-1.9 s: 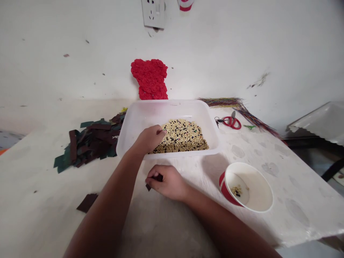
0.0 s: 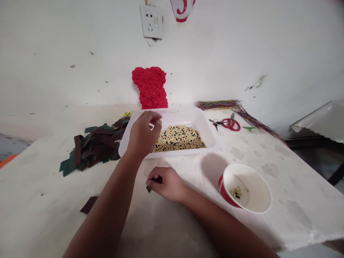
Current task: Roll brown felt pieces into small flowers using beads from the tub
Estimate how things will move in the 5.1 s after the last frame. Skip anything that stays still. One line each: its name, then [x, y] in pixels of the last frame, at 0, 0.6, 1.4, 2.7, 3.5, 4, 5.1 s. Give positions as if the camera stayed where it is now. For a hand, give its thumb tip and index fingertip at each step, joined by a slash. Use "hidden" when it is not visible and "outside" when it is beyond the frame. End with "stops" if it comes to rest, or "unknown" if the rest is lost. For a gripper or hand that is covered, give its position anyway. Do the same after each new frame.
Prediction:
small brown felt piece: [151, 186] [161, 177] [167, 184] [172, 179] [171, 176] [172, 171] [174, 172]
left hand: [159, 122]/[162, 119] [165, 155]/[171, 154] [163, 169]/[164, 169] [165, 171]/[167, 170] [166, 167]/[171, 167] [168, 170]/[171, 175] [167, 172]/[168, 170]
right hand: [149, 183]/[149, 184] [153, 178]/[150, 181] [166, 180]/[165, 180] [174, 179]/[172, 180] [172, 176]/[170, 176] [174, 170]/[173, 171] [175, 174]/[174, 170]

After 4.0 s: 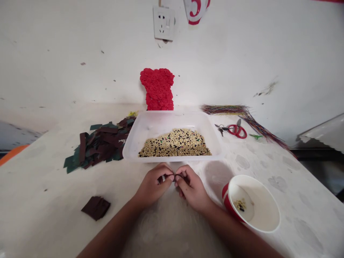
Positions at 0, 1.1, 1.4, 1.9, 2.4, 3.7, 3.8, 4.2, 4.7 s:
left hand: [172, 176]/[174, 181] [170, 177]/[171, 175] [171, 175]/[171, 174] [174, 175]/[174, 175] stops
right hand: [177, 176]/[177, 177] [178, 180]/[178, 176] [177, 179]/[177, 176] [178, 179]/[176, 175] [178, 178]/[176, 175] [181, 173]/[181, 180] [181, 173]/[180, 180] [179, 175]/[180, 181] [177, 179]/[178, 187]

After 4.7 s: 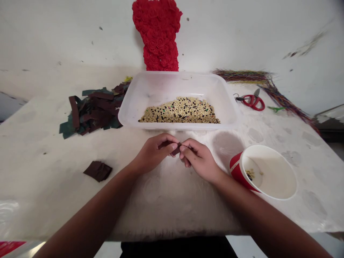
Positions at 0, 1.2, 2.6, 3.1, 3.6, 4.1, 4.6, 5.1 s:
right hand: [181, 148]/[181, 155] [181, 146]/[182, 157] [183, 145]/[182, 153] [176, 152]/[177, 158] [177, 155]/[182, 160] [178, 157]/[176, 162] [181, 152]/[182, 157] [181, 150]/[183, 155]

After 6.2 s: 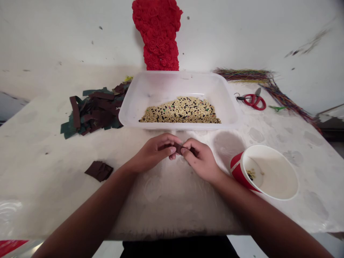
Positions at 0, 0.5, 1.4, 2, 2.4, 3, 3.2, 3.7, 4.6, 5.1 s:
small brown felt piece: [179, 148] [175, 153] [177, 154] [175, 153] [175, 149] [174, 150] [175, 155] [175, 149] stops
left hand: [176, 149]/[180, 144] [177, 144]/[179, 144] [178, 147]/[177, 146] [178, 144]/[178, 143] [176, 144]/[177, 139] [180, 153]/[174, 152] [180, 150]/[173, 154] [180, 154]/[172, 152] [177, 142]/[171, 152] [179, 142]/[174, 153]
right hand: [182, 150]/[185, 155] [180, 156]/[183, 161] [178, 153]/[181, 160] [177, 157]/[180, 163] [179, 150]/[179, 158] [184, 152]/[181, 163] [183, 151]/[181, 165] [184, 149]/[181, 162] [182, 152]/[182, 165] [179, 154]/[182, 164]

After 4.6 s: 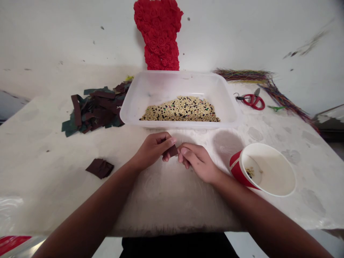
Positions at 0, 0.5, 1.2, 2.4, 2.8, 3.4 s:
small brown felt piece: [173, 150] [175, 150] [178, 151] [182, 142] hidden hidden
left hand: [177, 140]/[171, 150] [179, 140]/[174, 151] [180, 147]/[172, 153] [177, 143]/[175, 140] [236, 169]/[237, 170] [217, 144]/[226, 142]
right hand: [182, 149]/[181, 163] [178, 151]/[181, 161] [181, 148]/[181, 157] [181, 148]/[180, 144] unknown

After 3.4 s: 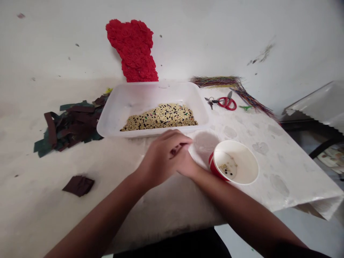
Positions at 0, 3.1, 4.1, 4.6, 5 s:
left hand: [187, 147]/[195, 145] [190, 141]/[192, 138] [148, 131]/[144, 132] [141, 119]/[141, 112] [151, 124]/[146, 124]

